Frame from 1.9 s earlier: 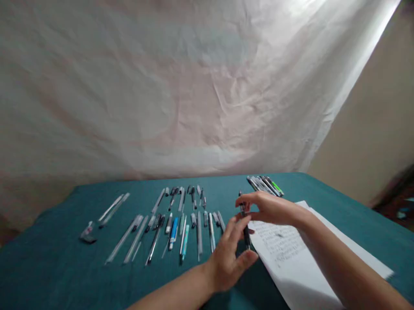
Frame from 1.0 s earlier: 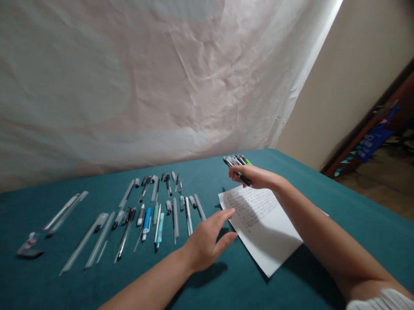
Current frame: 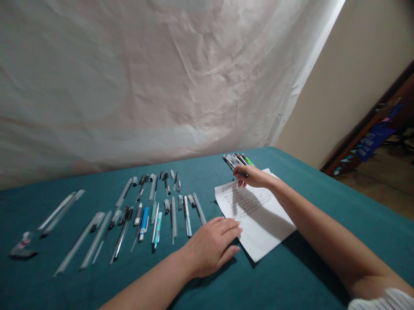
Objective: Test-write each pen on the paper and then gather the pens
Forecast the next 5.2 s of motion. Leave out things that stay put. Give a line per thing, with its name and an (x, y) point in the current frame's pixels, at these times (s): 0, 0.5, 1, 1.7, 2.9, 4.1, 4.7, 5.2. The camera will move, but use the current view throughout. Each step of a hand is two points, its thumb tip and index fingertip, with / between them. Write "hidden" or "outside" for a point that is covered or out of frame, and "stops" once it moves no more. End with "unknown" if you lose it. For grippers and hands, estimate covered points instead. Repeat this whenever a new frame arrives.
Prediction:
black pen: (241, 174) (255, 200) (267, 205) (265, 209) (234, 222) (207, 190) (219, 163) (222, 167)
left hand: (239, 251)/(246, 233) (239, 253)/(244, 237) (240, 254)/(245, 236) (241, 254)/(244, 236) (249, 290)/(248, 243) (222, 238)/(221, 213) (222, 239)/(224, 221) (223, 236)/(221, 232)
right hand: (237, 178)/(234, 178) (241, 202)/(237, 207) (248, 210)/(249, 212) (247, 212)/(251, 215) (223, 210)/(219, 208) (204, 182)/(204, 176) (221, 163)/(222, 165) (201, 176)/(201, 175)

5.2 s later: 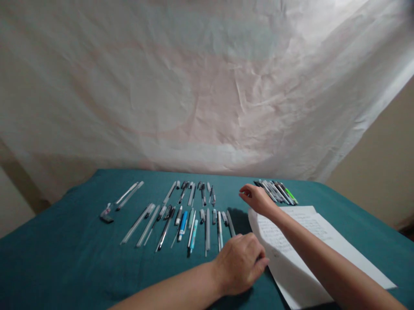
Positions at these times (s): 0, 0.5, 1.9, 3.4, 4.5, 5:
translucent pen barrel: (231, 225) (231, 225) (225, 220) (218, 217) (219, 213) (219, 213)
thin pen refill: hidden hidden (249, 263) (242, 224) hidden hidden
left hand: (268, 264)/(265, 260) (255, 255)/(246, 262) (226, 213)/(224, 214) (220, 214)/(222, 216) (215, 214)/(216, 213) (214, 214)/(215, 214)
right hand: (242, 195)/(241, 194) (235, 231)/(234, 215) (240, 252)/(241, 255) (251, 210)/(244, 212) (231, 230)/(228, 225) (238, 227)/(236, 225)

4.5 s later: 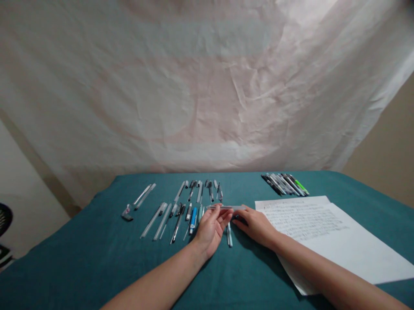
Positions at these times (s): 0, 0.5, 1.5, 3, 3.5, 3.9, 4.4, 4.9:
right hand: (237, 221)/(234, 217) (243, 218)/(242, 216) (245, 212)/(245, 209) (245, 208)/(246, 210) (243, 210)/(245, 211) (246, 210)/(244, 211) (245, 210)/(245, 215) (246, 208)/(246, 216)

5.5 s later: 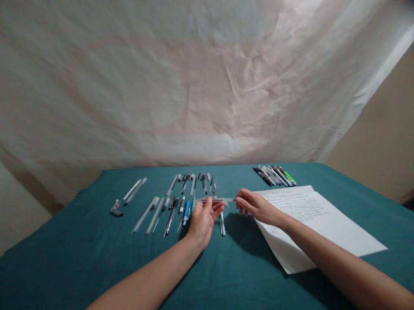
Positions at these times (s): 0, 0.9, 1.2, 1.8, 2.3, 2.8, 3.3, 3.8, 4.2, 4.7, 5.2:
translucent pen barrel: (217, 199) (239, 199) (284, 201) (306, 221) stops
small black pen end plug: hidden (260, 201) (301, 191) (330, 216) stops
left hand: (212, 199)/(213, 199) (230, 207)/(237, 209) (275, 259)/(281, 253) (293, 275)/(288, 245) stops
right hand: (238, 200)/(238, 206) (240, 201)/(229, 198) (269, 201)/(270, 205) (288, 223)/(291, 228) stops

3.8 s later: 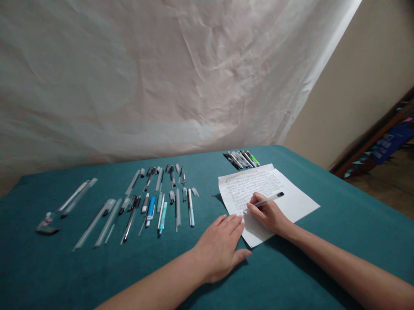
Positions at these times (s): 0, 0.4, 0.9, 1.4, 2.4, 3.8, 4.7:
translucent pen barrel: (265, 201) (265, 201) (265, 202) (264, 202) (265, 198) (216, 212) (227, 227)
small black pen end plug: (280, 195) (280, 194) (281, 194) (281, 194) (284, 191) (233, 234) (260, 245)
clear pen cap: (195, 192) (195, 192) (195, 192) (195, 192) (195, 192) (206, 200) (205, 199)
right hand: (250, 206)/(254, 210) (250, 205)/(254, 210) (250, 206)/(254, 211) (250, 206)/(254, 211) (250, 201)/(251, 207) (214, 212)/(209, 202) (224, 219)/(221, 221)

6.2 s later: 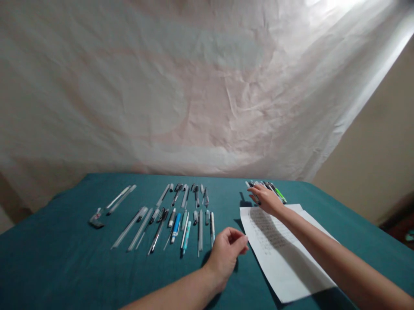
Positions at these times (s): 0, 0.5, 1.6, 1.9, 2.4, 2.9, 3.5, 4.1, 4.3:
slim white pen: (213, 229) (213, 229) (211, 226) (222, 221) (233, 235) (230, 223) (234, 218) (229, 225) (233, 224)
left hand: (249, 237)/(243, 237) (247, 235)/(242, 242) (246, 242)/(252, 267) (235, 230)/(244, 247) (223, 222)/(228, 224) (226, 223)/(230, 225) (232, 224)/(232, 225) (231, 218)/(238, 226) (232, 217)/(239, 227)
right hand: (253, 196)/(248, 192) (251, 190)/(246, 189) (221, 260)/(211, 246) (229, 242)/(226, 243) (233, 238)/(228, 234) (240, 236)/(231, 226) (238, 227)/(238, 229) (227, 230)/(226, 238) (230, 230)/(230, 237)

